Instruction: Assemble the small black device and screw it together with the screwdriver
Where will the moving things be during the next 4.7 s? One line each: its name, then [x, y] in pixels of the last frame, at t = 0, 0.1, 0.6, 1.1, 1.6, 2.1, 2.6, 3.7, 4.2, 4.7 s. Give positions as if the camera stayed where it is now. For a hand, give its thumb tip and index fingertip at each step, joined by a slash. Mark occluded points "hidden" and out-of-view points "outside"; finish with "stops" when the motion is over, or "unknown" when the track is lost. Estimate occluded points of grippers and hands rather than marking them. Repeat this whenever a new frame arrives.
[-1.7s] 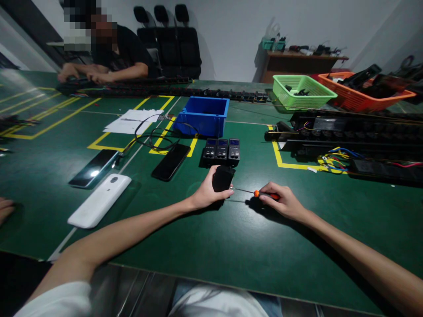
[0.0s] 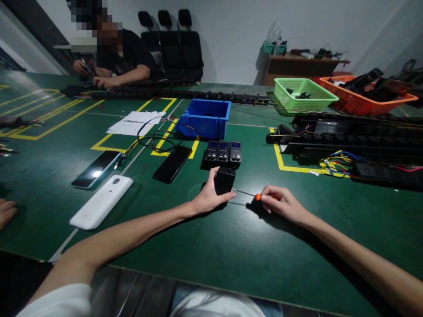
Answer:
orange and black screwdriver: [259, 197] [259, 197] [259, 192] [261, 194] [260, 196] [259, 193] [264, 190] [262, 184] [257, 179] [257, 178]
right hand: [262, 197]/[263, 204] [261, 196]/[262, 202] [267, 199]/[267, 192] [266, 201]/[267, 193] [265, 203]/[267, 196] [264, 199]/[262, 191] [273, 196]/[276, 186] [271, 186]/[270, 178] [267, 179]/[265, 175] [267, 178]/[264, 175]

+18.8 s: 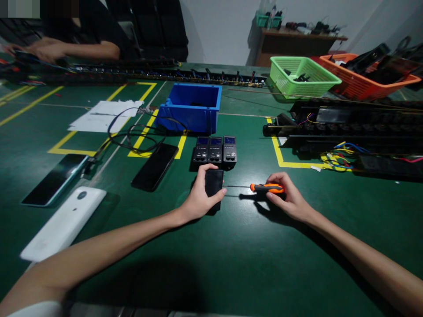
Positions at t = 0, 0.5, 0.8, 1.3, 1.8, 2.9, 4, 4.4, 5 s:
right hand: [268, 193]/[268, 184] [269, 191]/[268, 186] [268, 190]/[269, 191] [267, 194]/[271, 187] [267, 192]/[269, 191] [267, 190]/[266, 191] [266, 192]/[267, 191] [266, 195]/[267, 188] [267, 191]/[266, 192]

